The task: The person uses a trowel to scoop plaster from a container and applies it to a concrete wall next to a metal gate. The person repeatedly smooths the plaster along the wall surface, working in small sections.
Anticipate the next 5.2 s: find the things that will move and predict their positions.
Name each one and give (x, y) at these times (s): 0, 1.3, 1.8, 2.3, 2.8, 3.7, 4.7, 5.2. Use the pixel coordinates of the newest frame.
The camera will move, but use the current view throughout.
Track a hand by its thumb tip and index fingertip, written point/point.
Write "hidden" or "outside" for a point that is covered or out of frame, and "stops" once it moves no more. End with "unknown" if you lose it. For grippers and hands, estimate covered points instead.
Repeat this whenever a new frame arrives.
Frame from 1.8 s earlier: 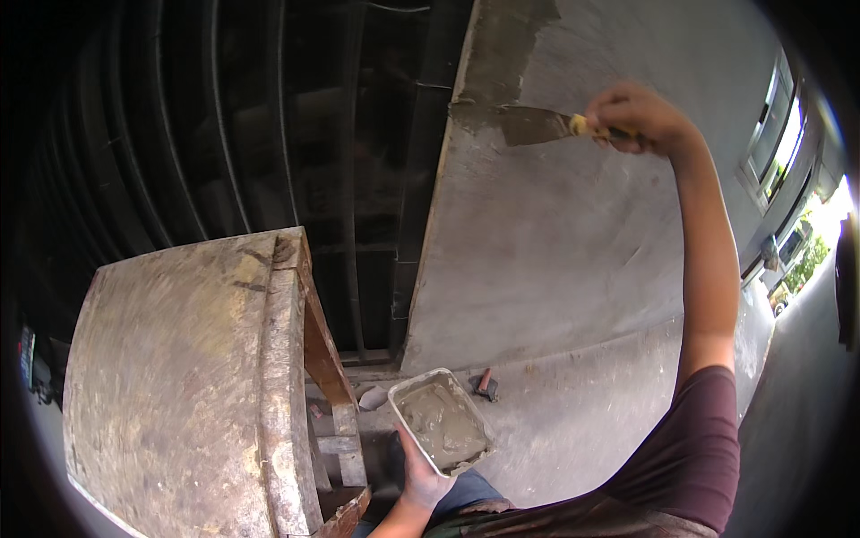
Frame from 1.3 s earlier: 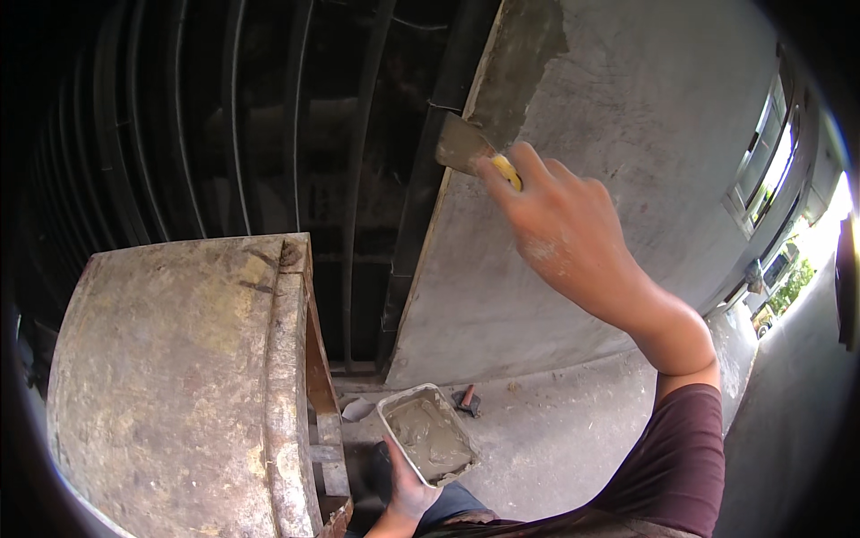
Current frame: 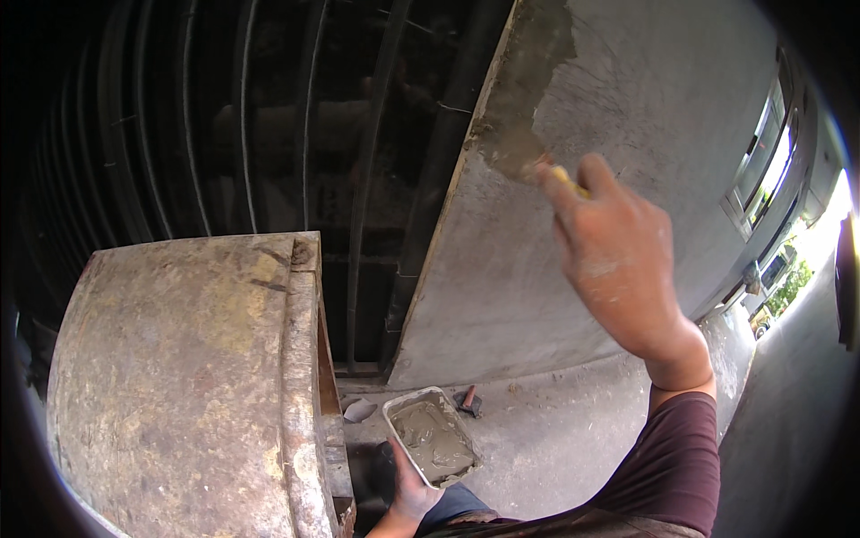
yellow-handled putty knife: (537, 168) (499, 185) (502, 164) (515, 170) (507, 208) (560, 166) (492, 198) (493, 164)
left hand: (392, 437)/(429, 413) (400, 445)/(438, 423) (397, 443)/(435, 421) (391, 447)/(428, 426) (390, 446)/(428, 424) (401, 442)/(439, 420) (384, 450)/(421, 430) (382, 451)/(419, 428)
right hand: (575, 218)/(561, 181) (532, 239)/(517, 192) (533, 211)/(517, 172) (541, 211)/(531, 178) (543, 226)/(527, 212) (591, 172)/(586, 177) (480, 258)/(496, 210) (476, 217)/(497, 173)

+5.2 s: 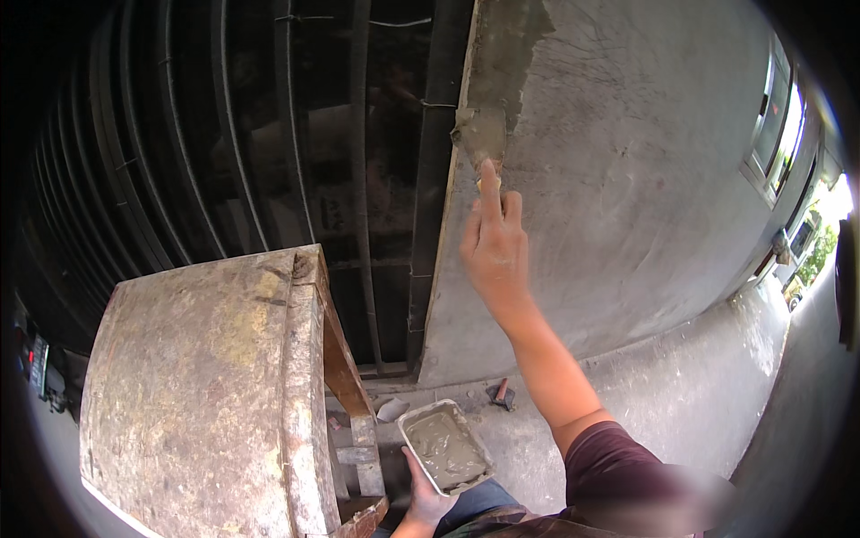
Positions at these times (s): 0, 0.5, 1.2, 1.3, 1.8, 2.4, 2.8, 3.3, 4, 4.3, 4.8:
yellow-handled putty knife: (486, 155) (489, 217) (501, 145) (496, 146) (527, 157) (489, 131) (449, 137) (453, 105) (500, 126) (537, 127) (506, 160)
right hand: (477, 211)/(491, 164) (493, 252)/(509, 210) (561, 173)/(499, 151) (557, 170)/(496, 153) (583, 192)/(530, 167) (542, 125)/(507, 116) (460, 104)/(454, 96) (455, 87)/(455, 82) (554, 135)/(521, 109) (562, 166)/(549, 125) (515, 199)/(506, 171)

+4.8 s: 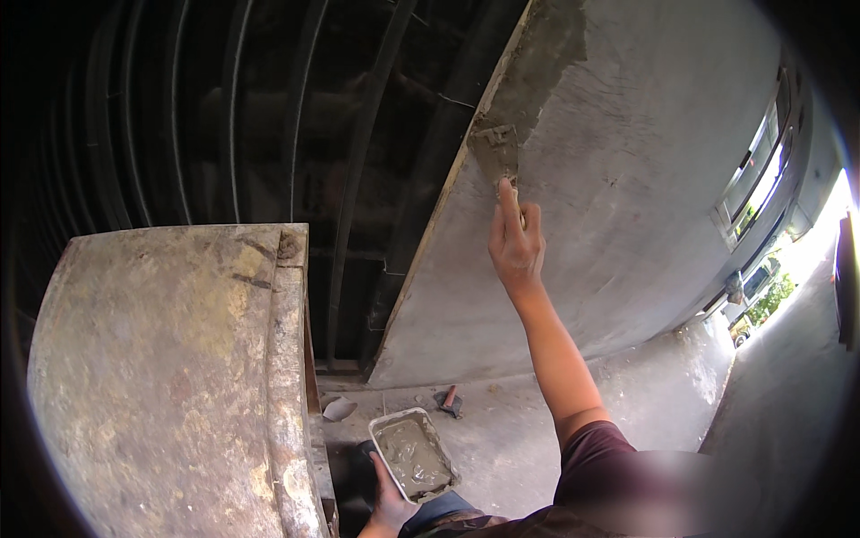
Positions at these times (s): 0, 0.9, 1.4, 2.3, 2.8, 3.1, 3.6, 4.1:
yellow-handled putty knife: (504, 169) (489, 208) (511, 175) (554, 180) (496, 155) (483, 171) (492, 270) (458, 427)
white plastic tub of plaster: (414, 455) (408, 457) (409, 456) (409, 460) (404, 461) (401, 465) (405, 457) (394, 383)
left hand: (372, 454)/(415, 433) (364, 460)/(408, 433) (365, 452)/(410, 433) (369, 460)/(409, 440) (359, 457)/(405, 436) (358, 458)/(405, 440) (365, 458)/(401, 435) (350, 398)/(389, 359)
right hand: (503, 209)/(503, 180) (487, 247)/(503, 215) (520, 188)/(514, 198) (567, 202)/(569, 202) (475, 225)/(494, 162) (460, 230)/(477, 177) (498, 314)/(501, 272) (487, 457)/(472, 432)

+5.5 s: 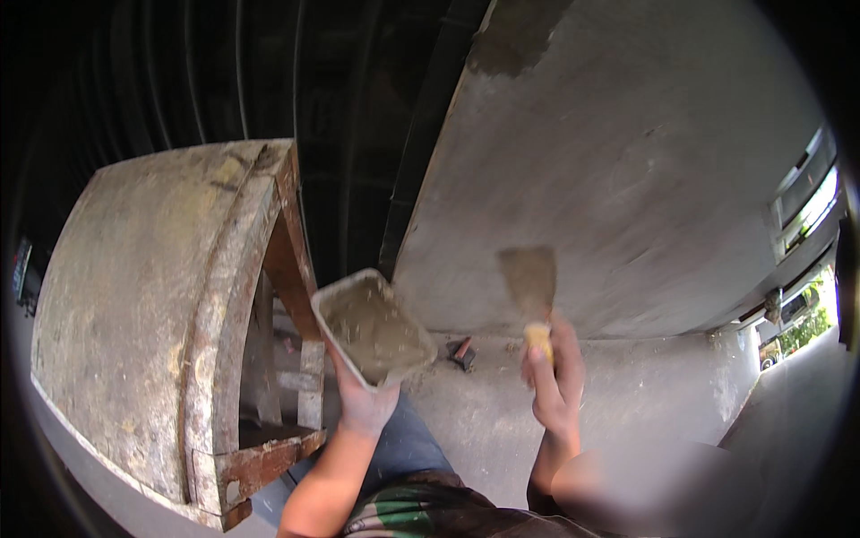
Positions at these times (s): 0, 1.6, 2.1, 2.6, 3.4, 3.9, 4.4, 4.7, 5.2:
yellow-handled putty knife: (535, 312) (515, 126) (463, 40) (466, 7) (520, 196) (425, 78) (442, 69) (446, 78) (444, 93)
white plastic tub of plaster: (372, 328) (384, 404) (399, 406) (403, 410) (390, 414) (386, 417) (366, 425) stops
left hand: (330, 339)/(360, 307) (348, 393)/(389, 381) (366, 392)/(407, 386) (370, 396)/(409, 392) (357, 399)/(400, 393) (357, 400)/(392, 397) (351, 404)/(382, 407) stops
right hand: (533, 347)/(536, 316) (529, 179)/(527, 135) (509, 66)/(507, 69) (523, 36)/(516, 16) (494, 222)/(503, 188) (397, 111)/(430, 88) (414, 85)/(444, 73) (419, 95)/(446, 83) (418, 113)/(439, 101)

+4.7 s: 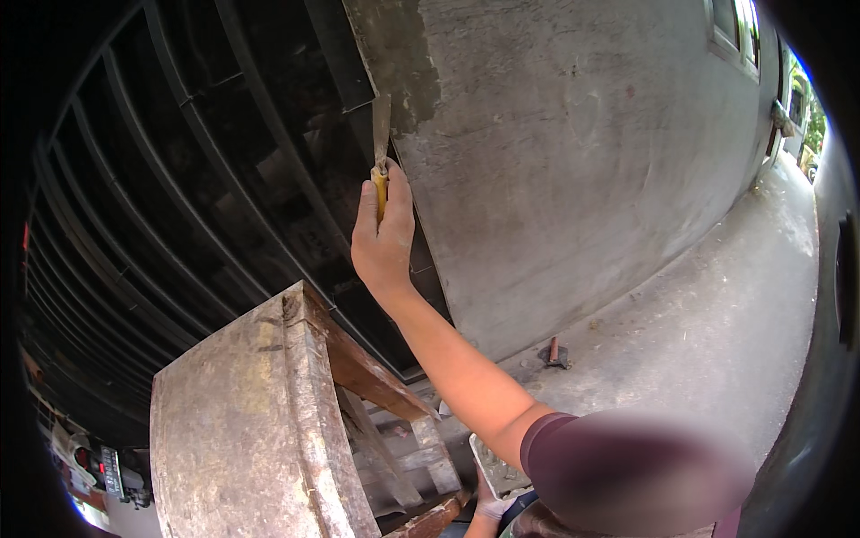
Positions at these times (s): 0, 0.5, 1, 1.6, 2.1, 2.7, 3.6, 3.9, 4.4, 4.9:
yellow-handled putty knife: (380, 156) (389, 167) (398, 179) (442, 189) (477, 138) (469, 122) (462, 123) (477, 127) (465, 133) (450, 119)
white plastic tub of plaster: (499, 468) (504, 467) (505, 464) (505, 459) stops
right hand: (370, 185)/(383, 159) (381, 198)/(391, 175) (395, 211)/(404, 187) (449, 221)/(460, 195) (485, 153)/(487, 146) (478, 128)/(483, 123) (478, 127)/(485, 130) (491, 135)/(500, 135) (478, 142)/(487, 154) (463, 134)/(470, 152)

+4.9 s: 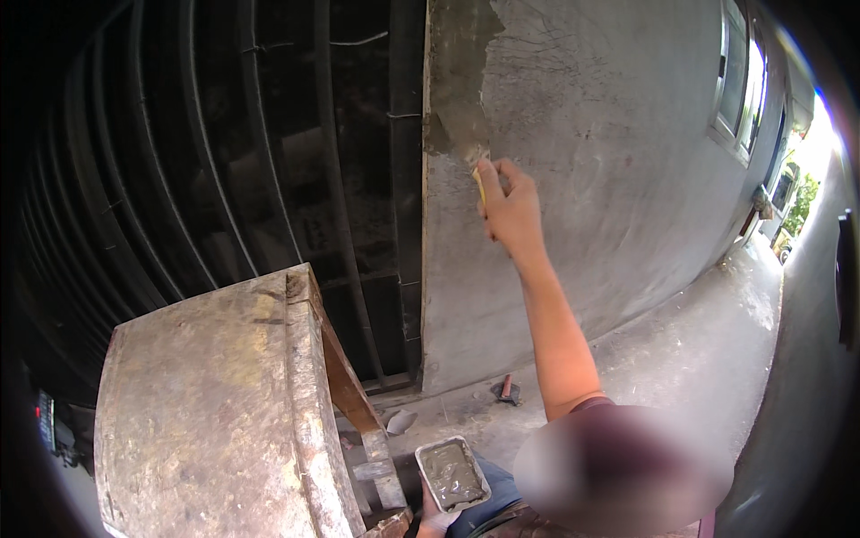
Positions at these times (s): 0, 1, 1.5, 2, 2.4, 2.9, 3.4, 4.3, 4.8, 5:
yellow-handled putty knife: (476, 152) (513, 379) (484, 421) (501, 381) (526, 421) (493, 447) (514, 331) (488, 121) (489, 148) (466, 129)
white plastic tub of plaster: (453, 475) (415, 418) (403, 387) (404, 381) (403, 382) (406, 385) (429, 456) (437, 492) (446, 485) (451, 483)
left hand: (423, 471)/(450, 459) (382, 441)/(397, 405) (376, 417)/(378, 371) (367, 404)/(389, 362) (365, 405)/(382, 367) (389, 407)/(382, 382) (415, 478)/(413, 446) (407, 499)/(425, 479) (410, 490)/(432, 476) (420, 486)/(443, 471)
right hand: (485, 168)/(484, 185) (522, 403)/(512, 371) (509, 448)/(484, 428) (519, 418)/(506, 389) (527, 445)/(514, 423) (512, 448)/(502, 457) (522, 355)/(518, 339) (488, 171)/(484, 123) (499, 201)/(488, 155) (471, 184)/(465, 136)

